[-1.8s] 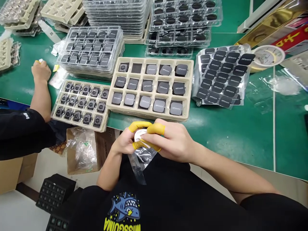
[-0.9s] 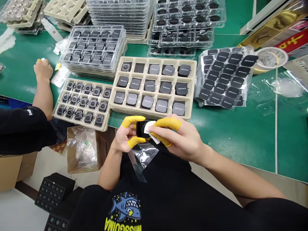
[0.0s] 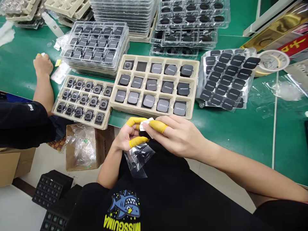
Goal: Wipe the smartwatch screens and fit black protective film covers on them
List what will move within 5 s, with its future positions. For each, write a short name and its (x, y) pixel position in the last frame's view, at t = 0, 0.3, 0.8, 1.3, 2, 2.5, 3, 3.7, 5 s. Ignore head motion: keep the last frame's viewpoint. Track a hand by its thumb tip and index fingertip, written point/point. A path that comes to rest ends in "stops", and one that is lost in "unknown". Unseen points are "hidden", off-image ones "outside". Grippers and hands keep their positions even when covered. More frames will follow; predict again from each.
black smartwatch: (144, 131) (140, 125) (141, 127) (141, 127) (139, 124) (128, 109) (127, 105) (118, 110) (121, 117)
white cleaning wipe: (146, 124) (159, 129) (147, 119) (146, 120) (148, 117) hidden hidden (257, 126) (257, 126)
clear plastic backing strip: (139, 158) (139, 155) (140, 156) (141, 156) (141, 156) (148, 149) (153, 150) (143, 135) (146, 140)
left hand: (146, 142)/(145, 122) (141, 139)/(139, 117) (141, 140)/(141, 118) (141, 139)/(140, 118) (140, 136)/(138, 116) (136, 117)/(121, 101) (137, 108)/(115, 96) (127, 111)/(114, 103) (133, 118)/(112, 108)
right hand: (153, 128)/(144, 128) (162, 131)/(151, 130) (155, 123)/(144, 123) (153, 125)/(144, 125) (159, 122)/(148, 121) unknown

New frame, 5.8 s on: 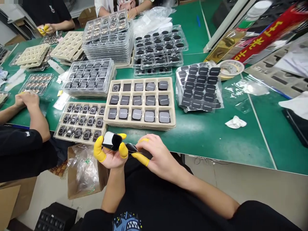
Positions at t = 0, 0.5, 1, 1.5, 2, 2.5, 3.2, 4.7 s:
black smartwatch: (112, 141) (113, 135) (113, 136) (112, 137) (108, 139) (106, 139) (114, 130) (118, 129)
clear plastic backing strip: (135, 151) (140, 149) (135, 150) (135, 151) (131, 150) (129, 150) (129, 148) hidden
left hand: (123, 140)/(101, 138) (123, 137)/(105, 131) (122, 136)/(106, 131) (120, 138)/(101, 131) (114, 140)/(97, 136) (112, 139)/(97, 133) (113, 134)/(112, 123) (122, 130)/(113, 124)
right hand: (134, 152)/(138, 153) (137, 149)/(135, 149) (134, 154)/(134, 152) (131, 156)/(132, 155) (133, 153)/(131, 151) (134, 150)/(127, 149) (134, 149)/(128, 147) (138, 141)/(137, 142)

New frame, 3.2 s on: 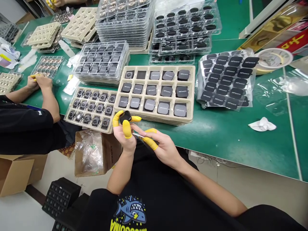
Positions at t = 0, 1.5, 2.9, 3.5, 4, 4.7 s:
black smartwatch: (125, 117) (129, 117) (145, 120) (129, 123) (126, 124) (119, 121)
black protective film cover: (138, 135) (145, 135) hidden (144, 139) (143, 136) (139, 142)
left hand: (126, 120)/(123, 110) (134, 117)/(123, 111) (156, 127)/(145, 115) (140, 122)/(122, 117) (135, 122)/(116, 118) (126, 120)/(114, 115)
right hand: (143, 139)/(137, 137) (149, 131)/(148, 132) (151, 138)/(147, 144) (150, 134)/(145, 138) (147, 136)/(142, 136) (146, 143)/(141, 146)

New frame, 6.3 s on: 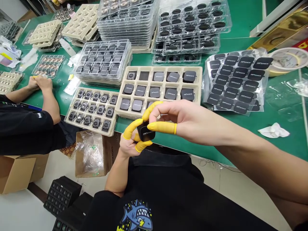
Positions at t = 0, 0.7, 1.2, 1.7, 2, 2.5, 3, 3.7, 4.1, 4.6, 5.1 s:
black smartwatch: (145, 132) (144, 130) (143, 130) (141, 132) (140, 131) stops
black protective film cover: (147, 132) (147, 130) (144, 130) (143, 132) (142, 132) (141, 132) (140, 132) (137, 135) (134, 136) stops
left hand: (155, 147)/(142, 120) (151, 141)/(139, 119) (149, 143)/(140, 118) (147, 143)/(138, 119) (147, 145)/(137, 120) (146, 144)/(136, 119) (147, 143)/(134, 120) (144, 144)/(135, 122) (145, 144)/(135, 121) (145, 146)/(137, 120) (142, 145)/(137, 120)
right hand: (143, 130)/(152, 130) (143, 131)/(153, 128) (141, 128)/(151, 128) (138, 131)/(150, 129) (137, 132)/(147, 130) (136, 132)/(147, 129) (136, 130)/(145, 129) (132, 134)/(142, 131) (130, 135)/(143, 133) (129, 136)/(141, 134) (127, 136)/(141, 134)

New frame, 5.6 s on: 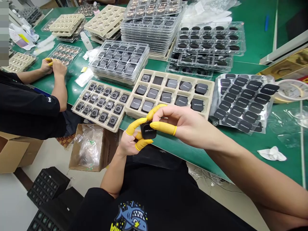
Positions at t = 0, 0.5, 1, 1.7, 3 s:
black smartwatch: (148, 130) (148, 130) (148, 130) (145, 131) (138, 135)
black protective film cover: (149, 131) (150, 130) (150, 131) (145, 131) (138, 134)
left hand: (152, 145)/(145, 117) (151, 144)/(147, 119) (152, 145)/(148, 120) (149, 142)/(146, 120) (138, 141)/(142, 127)
right hand: (145, 129)/(156, 129) (147, 129)/(157, 129) (147, 131)/(157, 130) (143, 133)/(146, 119) (134, 127)/(139, 138)

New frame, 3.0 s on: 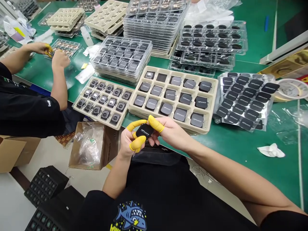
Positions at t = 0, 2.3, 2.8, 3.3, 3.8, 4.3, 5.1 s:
black smartwatch: (145, 132) (168, 68) stops
black protective film cover: (145, 131) (168, 68) stops
black smartwatch: (150, 75) (150, 75) (150, 75) (150, 75) (148, 72) (153, 64) (186, 143)
sheet of black film covers: (245, 101) (245, 101) (240, 94) (245, 95) (241, 98) (248, 95) (247, 96)
left hand: (144, 138)/(148, 124) (113, 132)/(111, 138) unknown
right hand: (143, 123)/(145, 135) (268, 117)/(281, 109) (241, 119)/(233, 113) (251, 117)/(245, 115) (240, 118)/(234, 117) (233, 116)/(229, 112) (193, 141)/(191, 138)

